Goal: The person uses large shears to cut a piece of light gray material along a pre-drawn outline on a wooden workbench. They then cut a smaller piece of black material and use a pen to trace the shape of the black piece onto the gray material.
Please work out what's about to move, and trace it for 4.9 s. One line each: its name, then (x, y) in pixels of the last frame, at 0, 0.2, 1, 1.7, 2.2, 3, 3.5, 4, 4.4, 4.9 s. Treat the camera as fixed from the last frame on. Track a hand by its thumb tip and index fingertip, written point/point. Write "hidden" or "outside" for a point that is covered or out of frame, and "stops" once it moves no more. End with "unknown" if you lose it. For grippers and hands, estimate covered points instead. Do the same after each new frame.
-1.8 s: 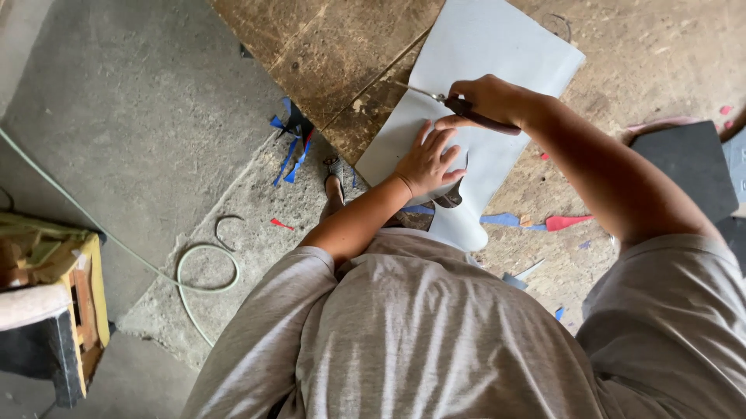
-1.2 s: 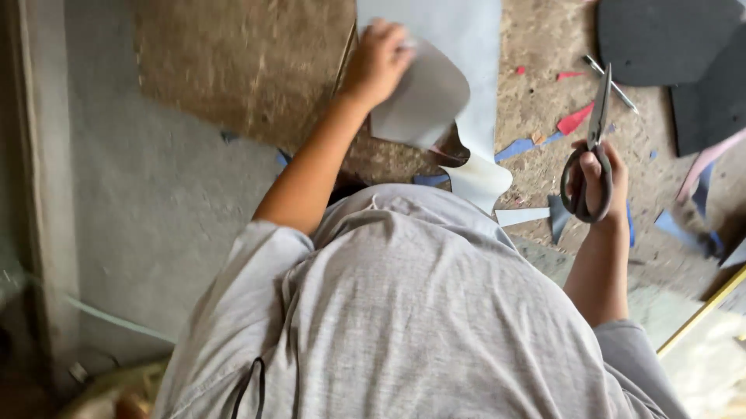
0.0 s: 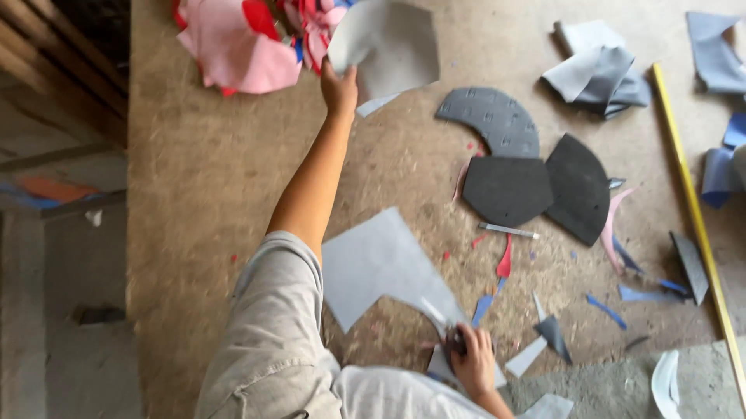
large shears with dark handles: (451, 334) (453, 344) (451, 350) (453, 352) (455, 349) (483, 345) (481, 360) (494, 377) (505, 392) (478, 368)
light gray sheet with curved cutout: (390, 262) (390, 262) (390, 262) (390, 262) (390, 262) (391, 274) (400, 291) (429, 272) (452, 257) (449, 261)
light gray fan-shaped piece: (385, 49) (378, 79) (333, 77) (375, 88) (382, 89) hidden hidden hidden hidden hidden
left hand: (350, 68)/(334, 54) (350, 87)/(332, 81) (301, 57)/(292, 52) (339, 90)/(335, 81) (348, 87)/(343, 83) (361, 268)/(349, 244) (361, 265)/(351, 244) (389, 317)/(385, 300) (431, 333)/(431, 321) (435, 314)/(436, 316)
right hand: (454, 349)/(459, 323) (452, 353)/(458, 329) (452, 361)/(457, 336) (454, 364)/(460, 339) (458, 360)/(464, 335) (476, 357)/(492, 336) (484, 371)/(486, 351) unknown

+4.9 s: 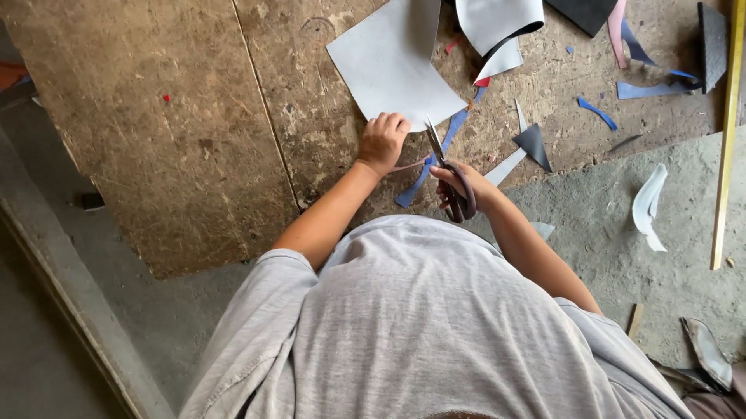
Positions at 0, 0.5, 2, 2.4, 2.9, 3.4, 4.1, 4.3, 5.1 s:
large shears with dark handles: (445, 171) (442, 172) (410, 139) (399, 130) (382, 114) (399, 118) (451, 142) (447, 140) (373, 109)
light gray sheet with curved cutout: (410, 52) (400, 63) (390, 74) (373, 79) (410, 69) stops
small black square piece with gray backing: hidden hidden hidden hidden (345, 140) (341, 150) (354, 153) (351, 157) (326, 156)
left hand: (403, 127)/(405, 129) (411, 140)/(416, 129) (394, 171)/(400, 158) (384, 179)/(391, 167) (376, 190)/(382, 185) (353, 152)/(352, 154) (350, 145)/(351, 121) (351, 145)/(345, 134) (312, 153)/(311, 161)
right hand: (430, 168)/(437, 177) (422, 165)/(432, 174) (387, 126)/(401, 143) (375, 116)/(392, 130) (361, 101)/(375, 125) (383, 104)/(386, 125) (444, 134)/(437, 147) (438, 133)/(434, 147) (353, 141)/(357, 108)

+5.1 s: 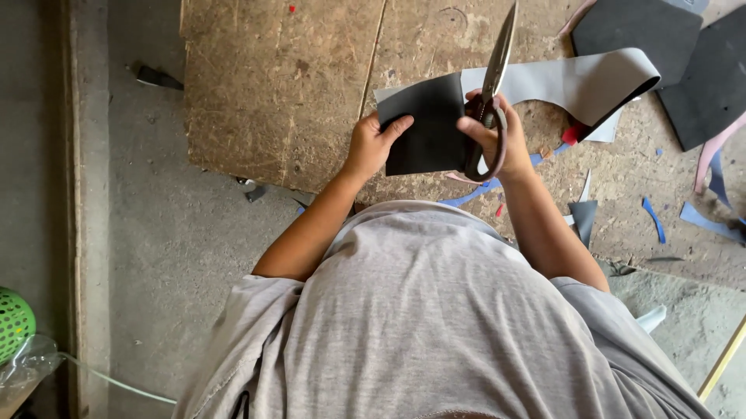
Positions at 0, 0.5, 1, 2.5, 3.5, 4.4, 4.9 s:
large shears with dark handles: (487, 105) (495, 99) (489, 99) (482, 158) (479, 170) (494, 161) (490, 164)
small black square piece with gray backing: (422, 125) (427, 122) (418, 118) (385, 51) (392, 70) (438, 95) (417, 81)
left hand: (413, 115)/(407, 122) (423, 111)/(417, 112) (422, 123)/(409, 115) (398, 78)/(373, 58) (402, 77)/(387, 60) (435, 109)/(425, 83) (422, 99)/(407, 81)
right hand: (453, 123)/(471, 97) (453, 119)/(477, 90) (453, 119)/(473, 91) (545, 171)/(443, 171) (553, 184)/(426, 180) (553, 167)/(449, 158) (562, 168)/(433, 169)

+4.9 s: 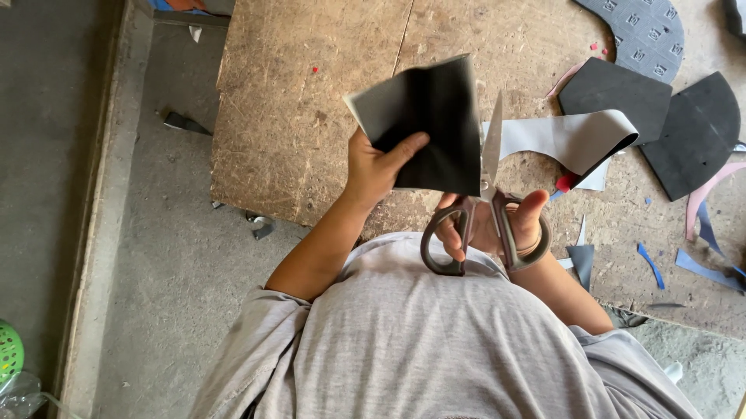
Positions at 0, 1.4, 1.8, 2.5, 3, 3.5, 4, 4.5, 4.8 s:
large shears with dark handles: (487, 198) (538, 150) (522, 216) (503, 258) (585, 246) (661, 233) stops
light gray sheet with curved cutout: (557, 135) (557, 135) (557, 135) (557, 135) (567, 118) (673, 119) hidden hidden hidden
small black square piece with gray backing: (422, 126) (399, 116) (387, 128) outside stops
left hand: (427, 141)/(413, 126) (395, 122)/(380, 106) (376, 112)/(364, 100) (437, 16)/outside (468, 161)/(479, 122) (564, 177)/(589, 146) unknown
right hand: (551, 200)/(436, 201) (582, 152)/(517, 129) (542, 212)/(512, 205) (503, 245)/(497, 253) (570, 249)/(595, 248) (662, 201)/(680, 199) (745, 106)/outside outside outside

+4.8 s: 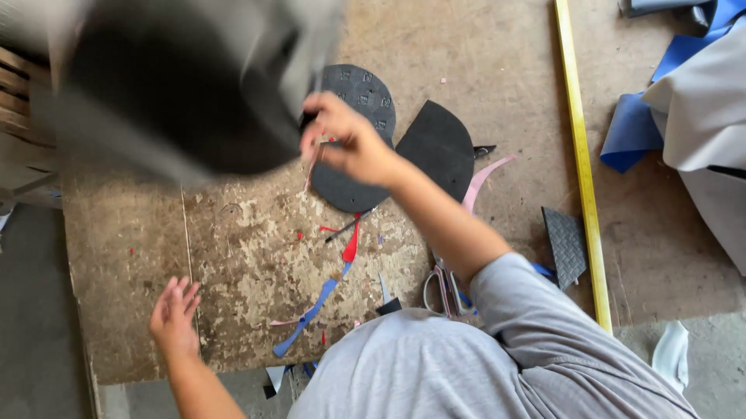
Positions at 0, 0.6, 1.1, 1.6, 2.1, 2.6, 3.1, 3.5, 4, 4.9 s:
large gray and black leather sheet: (198, 87) (259, 259) (29, 262) (205, 237) (211, 241) (184, 228) (235, 196) (218, 233) (215, 255) (248, 274)
left hand: (173, 292)/(173, 282) (288, 254)/(277, 245) outside (268, 254)/(257, 223) (186, 238)/(161, 224) (174, 238)/(144, 224) (171, 228)/(147, 210) (180, 302)/(162, 286) (218, 283)/(194, 279) (332, 310)/(333, 298)
right hand: (311, 149)/(309, 148) (292, 286)/(288, 251) (217, 308)/(217, 290) (258, 290)/(278, 275) (257, 277)/(300, 259) (220, 232)/(204, 225) (318, 227)/(331, 219) (346, 215)/(354, 206) (358, 207)/(349, 196) (351, 234)/(368, 238)

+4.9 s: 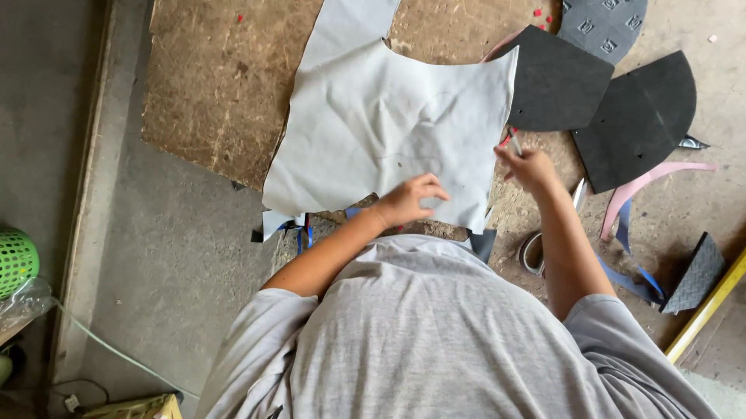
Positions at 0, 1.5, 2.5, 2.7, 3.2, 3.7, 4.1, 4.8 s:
large gray and black leather sheet: (385, 128) (380, 125) (385, 129) (385, 129) (394, 116) (392, 126) (395, 138) (394, 127)
ballpoint pen: (515, 143) (492, 230) (509, 243) (510, 230) (531, 221) (561, 201) (515, 123) (296, 127)
left hand: (434, 212)/(447, 202) (405, 213)/(399, 206) (390, 205)/(379, 206) (382, 204)/(369, 201) (368, 191)/(361, 187) (358, 178)/(347, 174) (316, 172)/(294, 153) (315, 175)/(309, 178)
right hand: (498, 151)/(505, 165) (485, 210)/(499, 212) (504, 219)/(501, 226) (502, 218)/(498, 227) (518, 206)/(517, 215) (547, 194)/(547, 208) (507, 132)/(514, 134) (301, 135)/(329, 138)

